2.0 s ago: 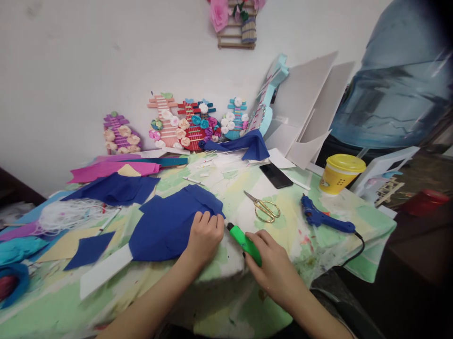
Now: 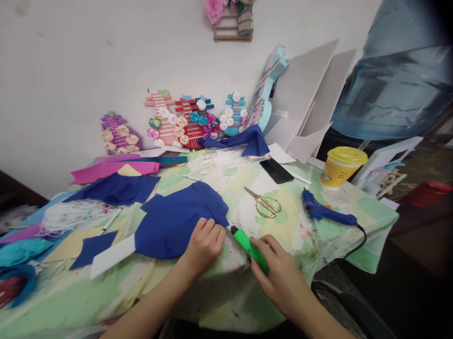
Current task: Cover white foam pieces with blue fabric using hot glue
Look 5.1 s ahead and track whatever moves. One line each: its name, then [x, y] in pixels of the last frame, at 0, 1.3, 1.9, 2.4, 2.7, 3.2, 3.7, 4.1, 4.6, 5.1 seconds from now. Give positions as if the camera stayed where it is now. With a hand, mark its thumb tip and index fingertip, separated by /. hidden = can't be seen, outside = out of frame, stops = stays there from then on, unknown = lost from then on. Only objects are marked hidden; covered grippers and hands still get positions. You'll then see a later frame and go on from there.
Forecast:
green utility knife: [249, 247] [248, 245] [250, 246] [252, 247] [256, 251] [245, 250] [250, 249] [245, 246] stops
left hand: [223, 229]/[220, 238] [222, 224]/[222, 225] [223, 225]/[223, 224] [221, 224]/[222, 223] [220, 225]/[221, 224] [218, 230]/[221, 228] [220, 231]/[221, 230] [222, 230]/[222, 221] stops
right hand: [256, 258]/[248, 241] [256, 258]/[248, 240] [257, 258]/[249, 241] [258, 259]/[251, 242] [265, 263]/[254, 247] [252, 262]/[243, 243] [258, 260]/[249, 244] [251, 257]/[244, 241] [246, 260]/[240, 241] [250, 261]/[244, 244]

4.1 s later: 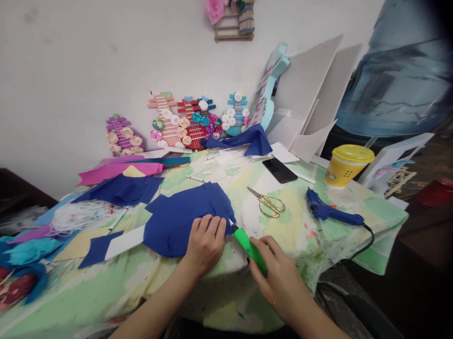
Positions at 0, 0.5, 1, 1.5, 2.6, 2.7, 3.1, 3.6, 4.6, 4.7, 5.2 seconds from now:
green utility knife: [248, 247] [244, 247] [246, 249] [243, 245] [242, 247] [242, 247] [242, 245] [249, 248] [259, 201] [255, 198] [239, 191]
white foam piece covered with blue fabric: [184, 220] [183, 221] [183, 220] [185, 219] [187, 218] [186, 218] [186, 218] [188, 218] [183, 205] stops
left hand: [225, 230]/[225, 221] [221, 225]/[222, 220] [221, 224]/[222, 222] [223, 227]/[223, 224] [221, 224]/[222, 218] [221, 224]/[223, 218] [221, 224]/[223, 218] [221, 226]/[224, 221] [160, 228]/[168, 226] [163, 232]/[172, 223] [204, 214]/[200, 206]
right hand: [254, 258]/[247, 241] [250, 260]/[244, 241] [253, 261]/[247, 244] [248, 257]/[243, 239] [249, 260]/[243, 241] [249, 260]/[243, 242] [247, 256]/[242, 239] [256, 260]/[249, 244] [270, 210]/[260, 206] [263, 200]/[253, 200] [243, 197]/[242, 191]

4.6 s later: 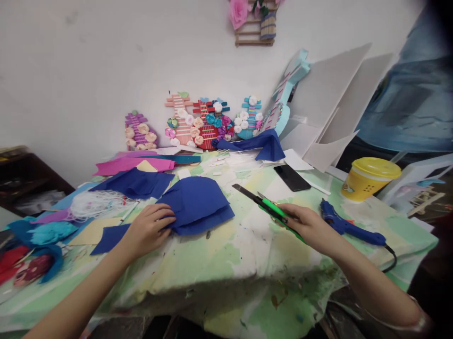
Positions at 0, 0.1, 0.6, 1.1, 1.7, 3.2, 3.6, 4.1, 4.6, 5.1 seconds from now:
green utility knife: [271, 208] [267, 205] [250, 195] [244, 197] [243, 196] [249, 204] [250, 206] [253, 206] [255, 204] [256, 201]
left hand: [170, 225]/[178, 223] [172, 229]/[182, 221] [213, 215]/[210, 206] [212, 216]/[212, 207] [214, 211]/[214, 209] [223, 209]/[220, 212] stops
right hand: [283, 218]/[271, 213] [275, 207]/[265, 206] [254, 201]/[252, 196] [253, 199]/[245, 196] [254, 197]/[245, 196] [261, 201]/[242, 202] [264, 202]/[244, 205] [269, 203]/[249, 206] [269, 202]/[249, 201] [268, 202]/[250, 199]

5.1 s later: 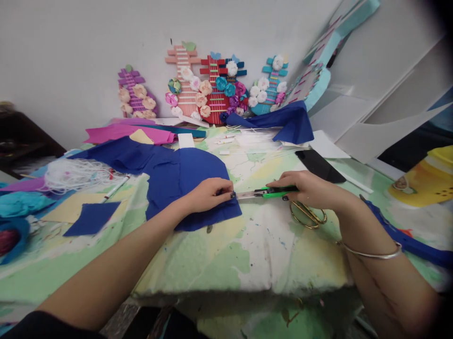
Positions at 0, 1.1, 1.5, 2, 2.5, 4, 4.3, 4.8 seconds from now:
green utility knife: [274, 192] [265, 196] [268, 196] [268, 193] [262, 196] [260, 192] stops
left hand: [233, 195]/[228, 199] [233, 194]/[227, 198] [232, 193]/[227, 197] [233, 190]/[230, 192] [233, 190]/[231, 193] [234, 193]/[235, 190] [234, 193]/[235, 189] [236, 192]/[239, 188]
right hand: [290, 195]/[266, 188] [282, 198]/[257, 193] [285, 198]/[262, 193] [284, 197]/[260, 189] [277, 198]/[254, 191] [275, 195]/[252, 187] [280, 194]/[257, 187] [276, 193]/[254, 187]

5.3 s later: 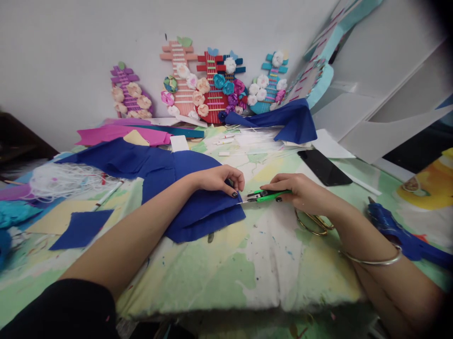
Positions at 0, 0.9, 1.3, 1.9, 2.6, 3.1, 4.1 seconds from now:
green utility knife: [268, 196] [264, 198] [263, 200] [261, 201] [264, 187] [260, 185] [266, 188]
left hand: [238, 197]/[241, 192] [237, 197]/[240, 192] [238, 196]/[241, 191] [238, 196]/[241, 190] [246, 186]/[250, 180] [242, 189]/[252, 180] [242, 188]/[250, 180]
right hand: [283, 195]/[259, 191] [278, 199]/[254, 195] [275, 200]/[251, 195] [273, 202]/[249, 198] [277, 184]/[259, 181] [271, 184]/[253, 181] [278, 185]/[261, 183]

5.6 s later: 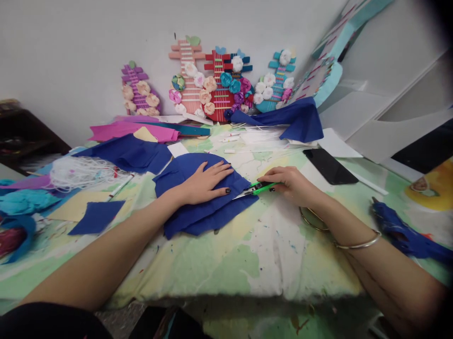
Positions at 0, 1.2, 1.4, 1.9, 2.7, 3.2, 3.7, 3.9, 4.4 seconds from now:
green utility knife: [262, 188] [280, 181] [282, 178] [281, 172] [262, 189] [260, 191] [257, 196] stops
left hand: [230, 190]/[235, 172] [229, 188]/[229, 182] [228, 197]/[226, 193] [227, 189]/[226, 189] [227, 194]/[224, 193] [227, 193]/[226, 195] [222, 198]/[225, 193] stops
right hand: [274, 185]/[257, 183] [293, 183]/[274, 176] [293, 181]/[278, 173] [291, 176]/[279, 168] [273, 191]/[254, 183] [272, 193]/[250, 187] [269, 197]/[246, 192] [268, 197]/[246, 193] [265, 198]/[244, 193]

